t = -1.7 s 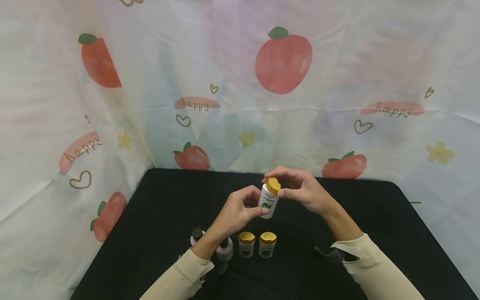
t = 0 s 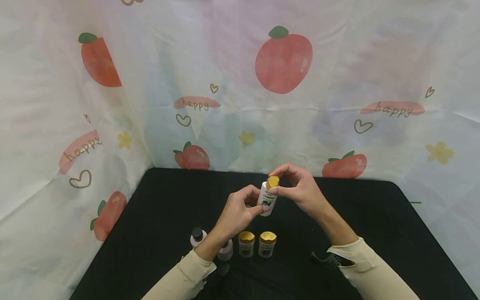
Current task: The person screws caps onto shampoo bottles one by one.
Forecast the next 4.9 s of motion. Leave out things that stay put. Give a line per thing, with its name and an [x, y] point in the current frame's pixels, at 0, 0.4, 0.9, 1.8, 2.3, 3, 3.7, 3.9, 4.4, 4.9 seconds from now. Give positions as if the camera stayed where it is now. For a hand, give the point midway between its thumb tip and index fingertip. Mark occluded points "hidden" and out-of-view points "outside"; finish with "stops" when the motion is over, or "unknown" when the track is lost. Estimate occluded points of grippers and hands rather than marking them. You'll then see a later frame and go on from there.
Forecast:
left hand: [276, 203] [275, 203] [274, 196] [277, 191] stops

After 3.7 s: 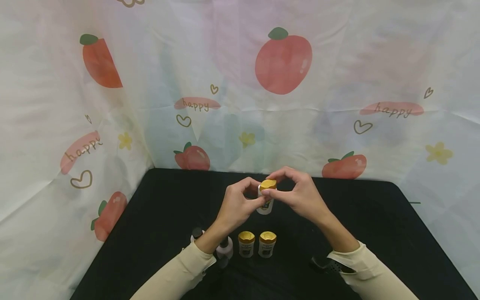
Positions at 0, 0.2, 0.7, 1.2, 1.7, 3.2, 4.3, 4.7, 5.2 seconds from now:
white shampoo bottle: [265, 201] [265, 201] [264, 200] [264, 200] [265, 200] [273, 207] [287, 229] [286, 235] [286, 240]
gold bottle cap: [269, 185] [269, 185] [268, 185] [267, 183] [268, 183] [274, 192] [289, 215] [290, 221] [289, 227]
left hand: [275, 193] [275, 193] [275, 193] [273, 192] [274, 192] [283, 200] [296, 221] [295, 227] [295, 233]
right hand: [274, 186] [275, 187] [276, 186] [273, 185] [274, 184] [280, 192] [296, 214] [297, 221] [296, 227]

